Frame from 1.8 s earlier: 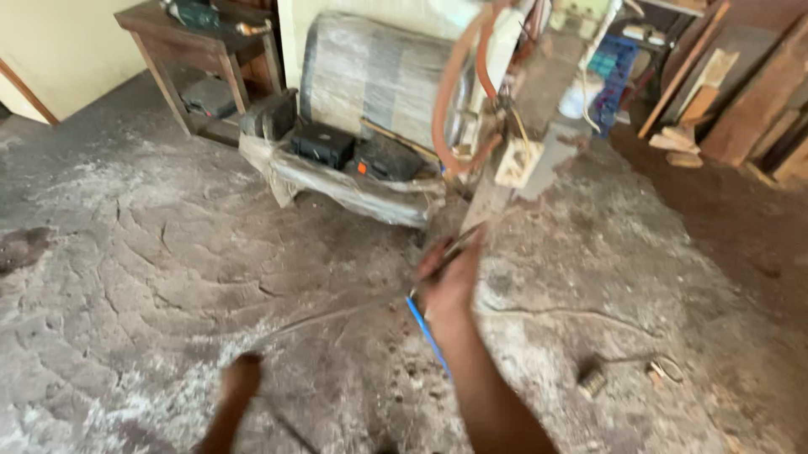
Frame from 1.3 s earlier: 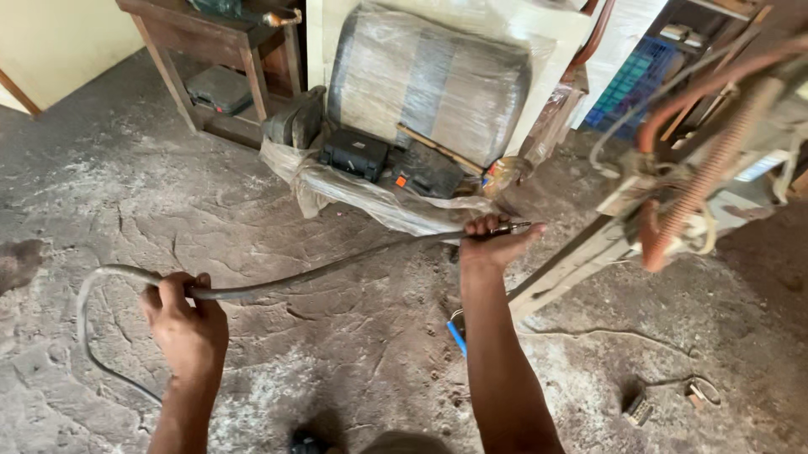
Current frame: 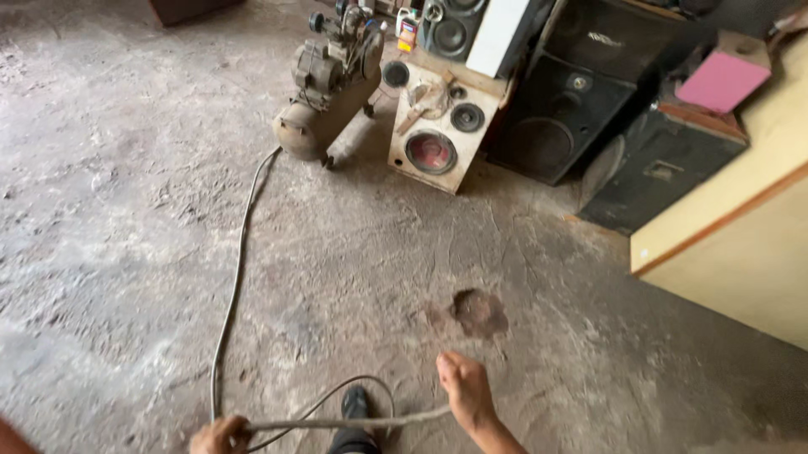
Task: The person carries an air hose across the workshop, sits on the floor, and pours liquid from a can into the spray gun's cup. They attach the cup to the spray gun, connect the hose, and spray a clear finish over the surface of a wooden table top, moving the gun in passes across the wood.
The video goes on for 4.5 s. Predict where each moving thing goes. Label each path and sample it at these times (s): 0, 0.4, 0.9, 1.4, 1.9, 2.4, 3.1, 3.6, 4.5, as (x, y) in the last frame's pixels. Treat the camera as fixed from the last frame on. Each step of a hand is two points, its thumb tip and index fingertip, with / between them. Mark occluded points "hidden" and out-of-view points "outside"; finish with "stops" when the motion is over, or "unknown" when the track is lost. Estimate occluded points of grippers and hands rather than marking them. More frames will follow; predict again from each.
gray air hose: (322, 424) (373, 262) (457, 181) (543, 37) (533, 45) (363, 106) (142, 206) (64, 260) outside
small metal air nozzle: hidden hidden (503, 125) (543, 54) outside (411, 50) (155, 168) outside outside
left hand: (258, 415)/(250, 413) (321, 272)/(312, 272) (404, 172)/(403, 172) (473, 50)/(473, 48) (467, 49)/(469, 50) (332, 105)/(332, 104) (126, 244)/(115, 247) outside outside
right hand: (448, 352)/(454, 378) (467, 238)/(469, 262) (507, 120)/(516, 125) outside outside (417, 78)/(427, 90) (156, 167)/(177, 166) outside outside

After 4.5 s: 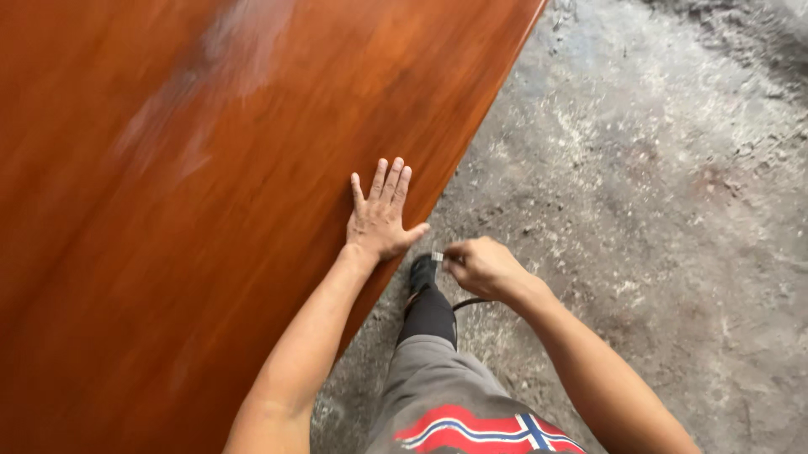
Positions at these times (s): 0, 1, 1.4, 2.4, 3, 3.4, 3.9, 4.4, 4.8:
gray air hose: (470, 303) outside outside outside (466, 151) (482, 298) (560, 422) outside outside
small metal air nozzle: (437, 257) outside outside outside (516, 7) (558, 58) hidden hidden hidden
left hand: (425, 229)/(404, 168) outside outside outside outside (509, 173)/(485, 179) (609, 232)/(603, 231) (794, 305)/(780, 314) outside
right hand: (445, 264)/(446, 255) outside outside outside outside (568, 54)/(565, 60) (578, 153)/(573, 131) (546, 231)/(538, 215) (693, 409)/(661, 378)

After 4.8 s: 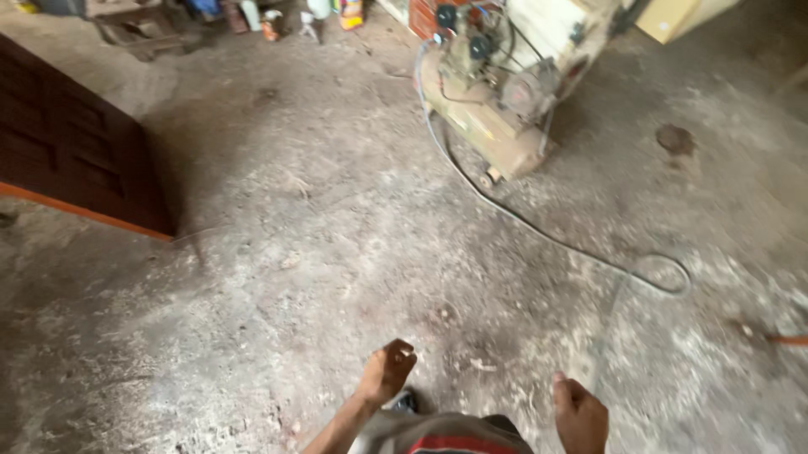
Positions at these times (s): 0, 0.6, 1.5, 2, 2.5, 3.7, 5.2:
gray air hose: (593, 259) (528, 180) (496, 76) (527, 61) (535, 61) (519, 71) (340, 15)
left hand: (412, 355)/(409, 347) (325, 262)/(324, 265) (324, 80)/(323, 85) (393, 63)/(391, 65) (429, 53)/(427, 49) (390, 80)/(402, 96) (292, 44)/(290, 50)
right hand: (560, 376)/(558, 396) (452, 204)/(457, 218) (430, 78)/(434, 95) (448, 61)/(448, 78) (459, 82)/(453, 90) (393, 86)/(403, 85) (250, 31)/(259, 40)

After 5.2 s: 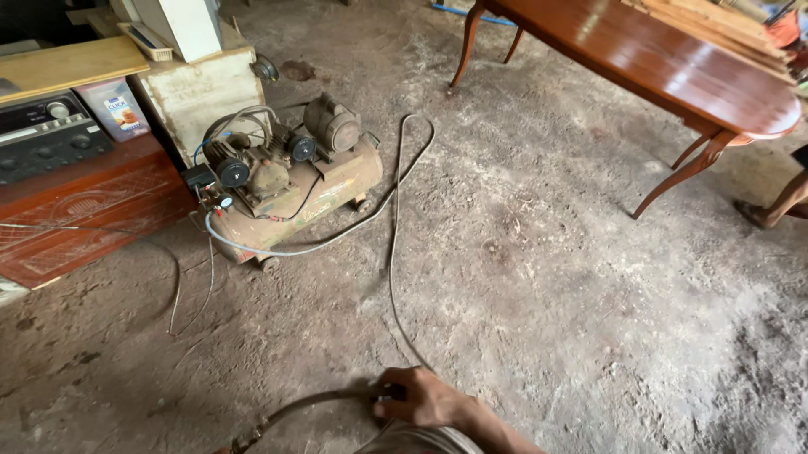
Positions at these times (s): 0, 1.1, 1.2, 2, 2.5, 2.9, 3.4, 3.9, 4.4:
gray air hose: (394, 233) (426, 211) (427, 201) (432, 185) (403, 228) (327, 297) outside outside (106, 452)
small metal air nozzle: hidden (390, 360) (392, 351) (326, 413) (328, 375) (264, 426) outside outside outside
left hand: (259, 402)/(267, 408) (383, 355)/(381, 367) (387, 350)/(383, 364) (327, 400)/(342, 385) (329, 381)/(348, 380) (256, 452)/outside outside outside outside
right hand: (376, 407)/(370, 400) (394, 369)/(393, 346) (400, 358)/(398, 341) (397, 348)/(385, 340) (355, 387)/(336, 355) (267, 436)/(248, 431) outside outside outside

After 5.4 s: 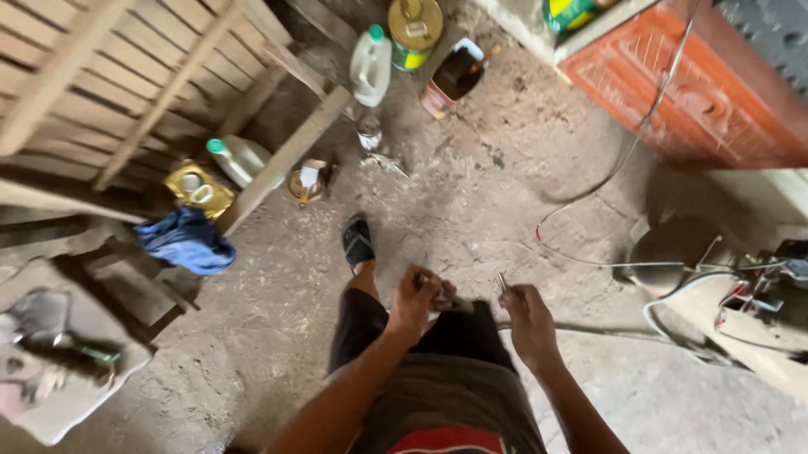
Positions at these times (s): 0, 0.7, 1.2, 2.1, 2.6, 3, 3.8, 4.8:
gray air hose: (587, 332) (475, 214) stops
small metal air nozzle: (502, 282) (477, 233) (462, 205) (431, 97) (414, 41) stops
spray gun with cup: (375, 151) (375, 151) (375, 151) (375, 151) (375, 151) (375, 151) (408, 150) (419, 134)
round spray cup lid: (369, 125) (369, 125) (369, 125) (369, 125) (369, 125) (369, 125) (423, 133) (423, 109)
left hand: (438, 275)/(436, 273) (459, 284)/(455, 267) (458, 226)/(449, 210) (414, 23)/(405, 31) (364, 168)/(358, 170) (372, 170)/(369, 175) (405, 160)/(393, 162) (424, 138)/(413, 132)
right hand: (510, 295)/(509, 293) (467, 222)/(471, 214) (474, 204)/(475, 194) (468, 163)/(476, 162) (505, 102)/(470, 103) (469, 115)/(474, 131) (445, 152)/(451, 123) (430, 161)/(439, 145)

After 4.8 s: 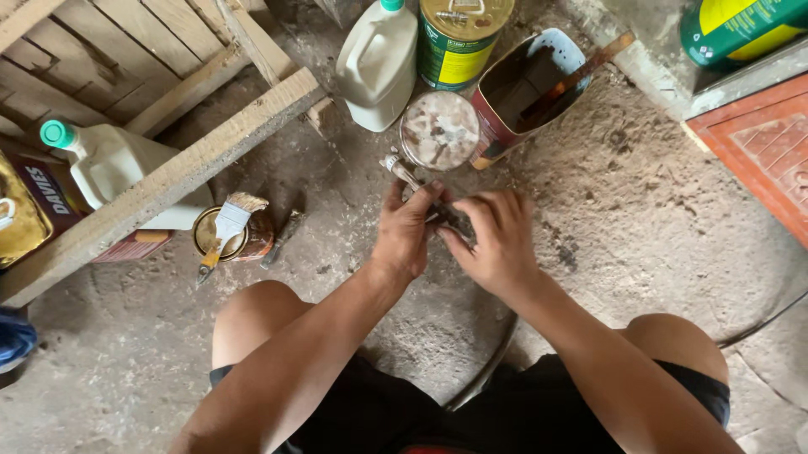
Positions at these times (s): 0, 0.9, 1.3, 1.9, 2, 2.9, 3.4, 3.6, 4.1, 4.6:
gray air hose: (495, 357) (495, 357) (517, 335) (423, 340) stops
spray gun with cup: (423, 174) (425, 180) (414, 190) (423, 193) (420, 189) (419, 181) (419, 173) stops
round spray cup lid: (439, 129) (455, 147) (447, 168) (439, 177) (440, 177) (475, 254) stops
open maroon rectangular can: (530, 96) (530, 96) (530, 96) (530, 96) (530, 96) (530, 96) (528, 93) (524, 112) (522, 144) (503, 163)
wooden stirring stick: (578, 74) (578, 74) (578, 74) (578, 74) (578, 74) (578, 74) (578, 74) (550, 72) (499, 98) (491, 115)
left hand: (436, 187)/(421, 174) (431, 198)/(417, 187) (420, 206)/(411, 199) (427, 199)/(411, 196) (424, 199)/(412, 191) (417, 199)/(413, 192) (419, 191)/(409, 182) (417, 189)/(407, 184) (419, 197)/(401, 189) (417, 196)/(408, 191)
right hand: (441, 229)/(461, 202) (496, 198)/(504, 200) (542, 254)/(556, 258) (429, 207)/(454, 144) (433, 203)/(457, 144) (527, 194)/(521, 211) (532, 127)/(532, 131) (550, 139)/(551, 134) (548, 146)/(575, 125) (460, 115)/(473, 100)

